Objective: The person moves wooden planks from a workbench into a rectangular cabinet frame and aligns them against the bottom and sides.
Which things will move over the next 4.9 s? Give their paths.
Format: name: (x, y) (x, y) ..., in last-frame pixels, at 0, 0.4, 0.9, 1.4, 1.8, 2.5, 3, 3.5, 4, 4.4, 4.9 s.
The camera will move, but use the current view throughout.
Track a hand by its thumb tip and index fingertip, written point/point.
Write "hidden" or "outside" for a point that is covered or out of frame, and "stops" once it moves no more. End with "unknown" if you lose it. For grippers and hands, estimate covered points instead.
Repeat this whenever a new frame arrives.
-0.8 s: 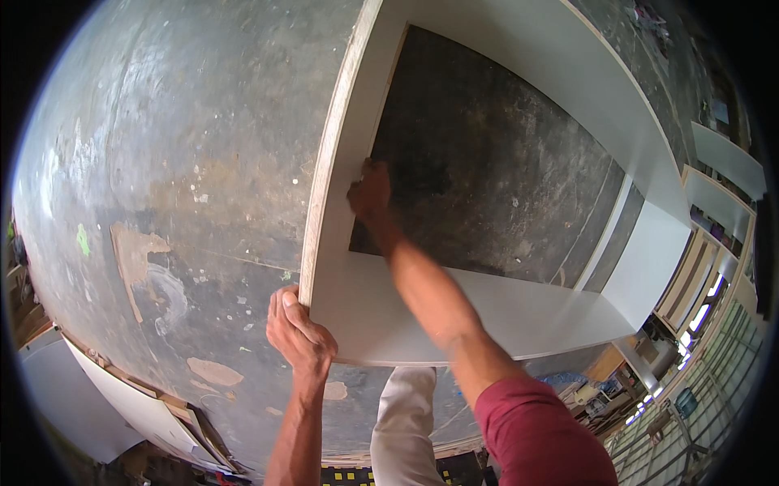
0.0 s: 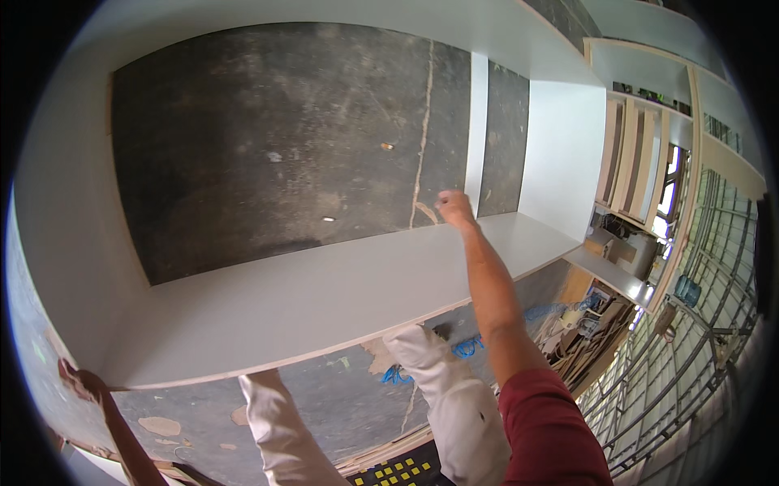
narrow white plank: (476, 134) (469, 130) (469, 142) (216, 155) (127, 184) (112, 188) (117, 187) (116, 191) (115, 190) stops
left hand: (65, 365)/(63, 362) (91, 378)/(90, 374) (113, 371)/(104, 395) (138, 363)/(118, 395) (141, 358)/(126, 393) (148, 364)/(133, 395) (147, 365)/(129, 397) (151, 364)/(132, 398) (150, 364)/(131, 399) (148, 363)/(128, 393) (129, 346)/(118, 381)
right hand: (431, 205)/(436, 199) (450, 190)/(477, 175) (463, 204)/(471, 193) (234, 243)/(281, 193) (151, 259)/(178, 228) (138, 260)/(162, 231) (138, 258)/(167, 225) (141, 254)/(167, 219) (141, 255)/(166, 218) (182, 272)/(196, 249) (376, 302)/(391, 288)

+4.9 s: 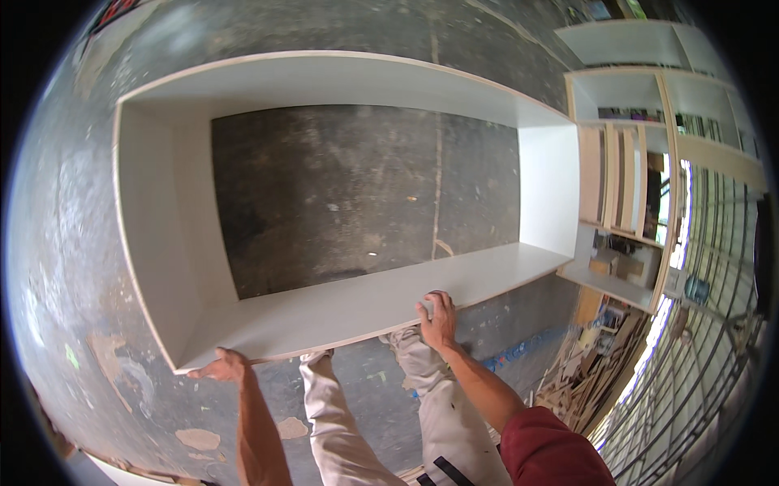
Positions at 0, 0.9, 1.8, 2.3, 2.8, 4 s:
white rectangular cabinet frame: (359, 200) (359, 200) (359, 200) (348, 182) (352, 188) (481, 47)
left hand: (209, 340)/(186, 374) (370, 332)/(346, 314) (224, 381)/(207, 380) (185, 336)/(173, 338) (174, 342)/(168, 353) unknown
right hand: (413, 307)/(423, 297) (457, 309)/(460, 291) (417, 330)/(419, 308) (328, 346)/(326, 327) (345, 343)/(335, 324) (656, 318)/(659, 304)

